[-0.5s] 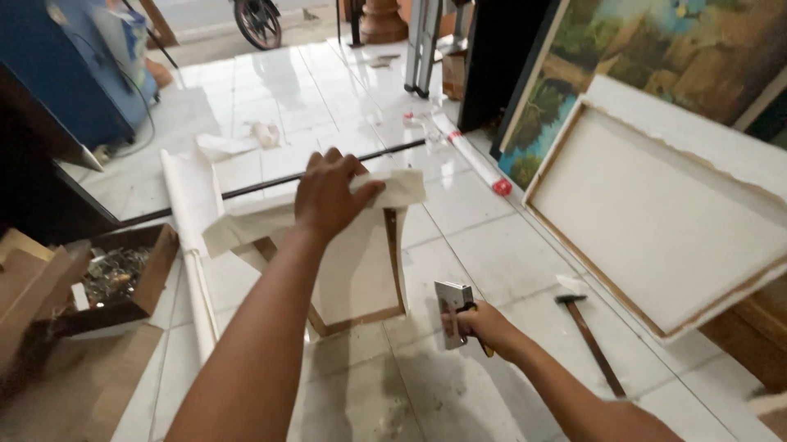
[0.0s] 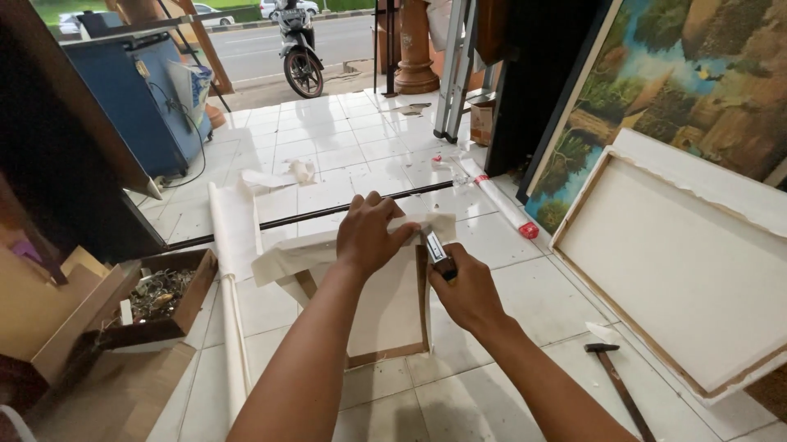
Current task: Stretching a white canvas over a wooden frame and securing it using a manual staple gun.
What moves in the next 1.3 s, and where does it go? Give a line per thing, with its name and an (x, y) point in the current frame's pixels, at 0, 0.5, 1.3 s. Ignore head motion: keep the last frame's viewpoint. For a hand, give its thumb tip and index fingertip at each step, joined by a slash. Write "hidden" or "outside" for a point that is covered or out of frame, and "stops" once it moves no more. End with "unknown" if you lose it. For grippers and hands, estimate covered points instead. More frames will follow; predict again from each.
small wooden frame with white canvas: (371, 292) (371, 294) (361, 325)
metal staple gun: (439, 255) (439, 260) (488, 349)
left hand: (414, 225)/(399, 218) (417, 225)/(401, 222) (453, 278)/(418, 270)
right hand: (429, 270)/(437, 258) (425, 270)/(439, 261) (478, 357)/(486, 362)

